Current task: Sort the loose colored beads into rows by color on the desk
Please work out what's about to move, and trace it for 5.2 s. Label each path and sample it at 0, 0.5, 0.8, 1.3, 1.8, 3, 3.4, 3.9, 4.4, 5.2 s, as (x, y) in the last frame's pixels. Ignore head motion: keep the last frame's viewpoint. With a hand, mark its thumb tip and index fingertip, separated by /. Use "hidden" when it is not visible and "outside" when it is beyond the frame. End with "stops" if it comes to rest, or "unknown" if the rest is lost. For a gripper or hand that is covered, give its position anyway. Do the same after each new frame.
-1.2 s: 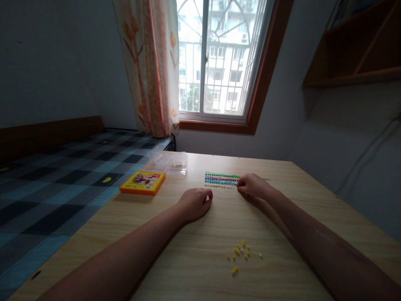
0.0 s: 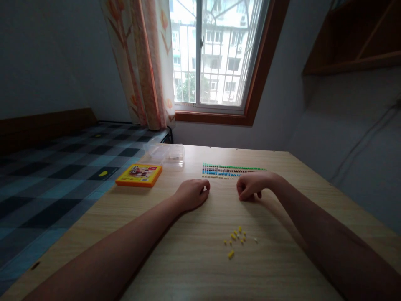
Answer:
small white bead: (256, 241) (256, 241) (256, 241) (254, 238) (254, 237) (246, 219) (228, 201) (230, 177) (229, 179) hidden
small cream bead: (238, 237) (238, 237) (238, 237) (238, 237) (240, 237) (218, 196) (225, 183) stops
left hand: (206, 192)/(208, 192) (207, 191)/(208, 191) (207, 190)/(208, 191) (221, 213)/(230, 216) (228, 234)/(242, 239) (216, 203)/(220, 206) (214, 203)/(218, 206) stops
right hand: (242, 202)/(243, 200) (244, 216)/(244, 208) (252, 230)/(247, 211) (258, 242)/(249, 220) (258, 241)/(248, 220) (252, 222)/(247, 224) (231, 206)/(228, 202) (232, 180)/(229, 178) (230, 179)/(228, 182) (234, 186)/(231, 189)

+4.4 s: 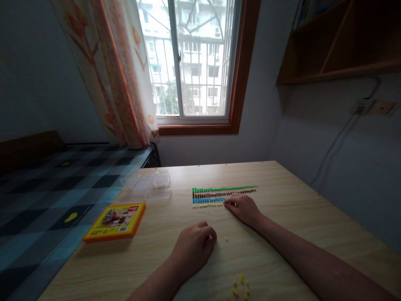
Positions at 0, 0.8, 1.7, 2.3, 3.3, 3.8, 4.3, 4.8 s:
small cream bead: (226, 239) (226, 239) (226, 239) (226, 239) (226, 239) (216, 239) (225, 209) (228, 206)
left hand: (210, 240)/(215, 244) (209, 241)/(215, 243) (208, 228)/(209, 232) stops
right hand: (225, 203)/(223, 205) (231, 214)/(228, 216) (234, 229)/(230, 233) (228, 206)/(224, 206) (225, 238)/(216, 238) (227, 237)/(218, 237) (232, 211)/(229, 215) (232, 205)/(227, 205)

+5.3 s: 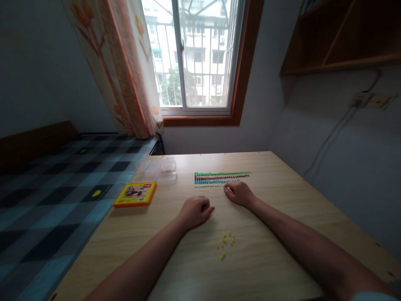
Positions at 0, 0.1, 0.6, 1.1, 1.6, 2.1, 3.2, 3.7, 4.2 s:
long yellow bead: (223, 256) (223, 256) (223, 256) (223, 255) (222, 253) (208, 243) (196, 198) (195, 197) (194, 196)
left hand: (213, 208)/(207, 213) (213, 210)/(206, 214) (214, 222)/(212, 221) (219, 253)/(225, 257) (221, 256)/(222, 262) (204, 248)/(210, 243) (191, 199)/(194, 198) (193, 196)/(194, 198) (192, 194)/(191, 197)
right hand: (226, 189)/(225, 189) (226, 191)/(224, 191) (230, 214)/(226, 209) (233, 210)/(230, 212) (236, 204)/(233, 205) stops

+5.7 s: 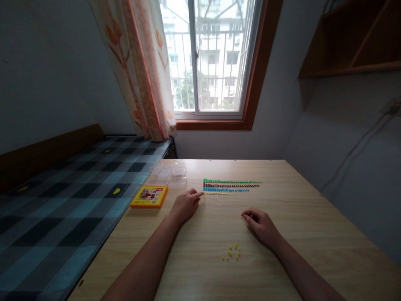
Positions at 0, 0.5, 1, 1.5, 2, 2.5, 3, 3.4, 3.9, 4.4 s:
yellow tube bead: (236, 246) (236, 246) (236, 246) (236, 246) (237, 246) (237, 244) (237, 242) (237, 243) (236, 230) (220, 204)
yellow tube bead: (230, 253) (230, 253) (230, 253) (230, 253) (230, 253) (231, 251) (222, 240) (211, 213) stops
left hand: (198, 200)/(204, 195) (206, 203)/(205, 205) (201, 203)/(203, 199) (203, 203)/(206, 200) (209, 209)/(202, 216) (229, 248)/(219, 246) (219, 240)/(213, 238) (212, 215)/(214, 216) stops
right hand: (245, 216)/(242, 218) (245, 217)/(242, 218) (245, 216)/(242, 218) (245, 217)/(243, 219) (239, 245)/(237, 249) (237, 243)/(236, 246) (237, 242)/(237, 244) (238, 242)/(236, 246) (237, 230)/(235, 235) (221, 204)/(220, 206)

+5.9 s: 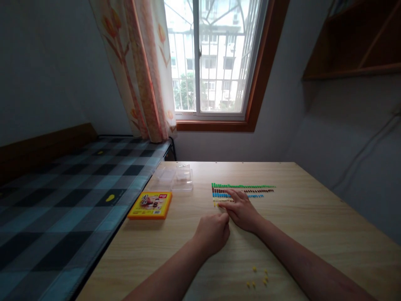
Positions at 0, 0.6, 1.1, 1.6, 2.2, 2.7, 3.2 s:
left hand: (226, 226)/(226, 227) (226, 226)/(226, 227) (226, 225)/(226, 227) (226, 225)/(226, 227) (203, 198)/(204, 207) stops
right hand: (227, 208)/(219, 205) (229, 209)/(217, 205) (229, 209)/(217, 205) (232, 207)/(218, 201) (230, 227)/(228, 229) (229, 218)/(226, 221) (230, 222)/(225, 224)

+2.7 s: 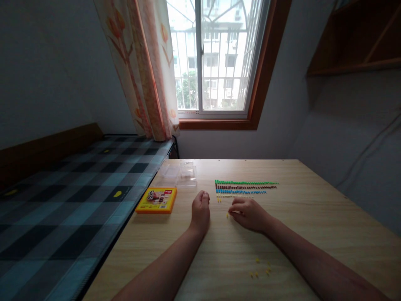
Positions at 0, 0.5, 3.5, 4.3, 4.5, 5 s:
yellow tube bead: (229, 216) (228, 216) (223, 201) stops
right hand: (232, 213)/(229, 216) (233, 217)/(228, 219) (244, 262)/(249, 242) (250, 262)/(248, 242) (247, 254)/(249, 242) (245, 245)/(248, 242)

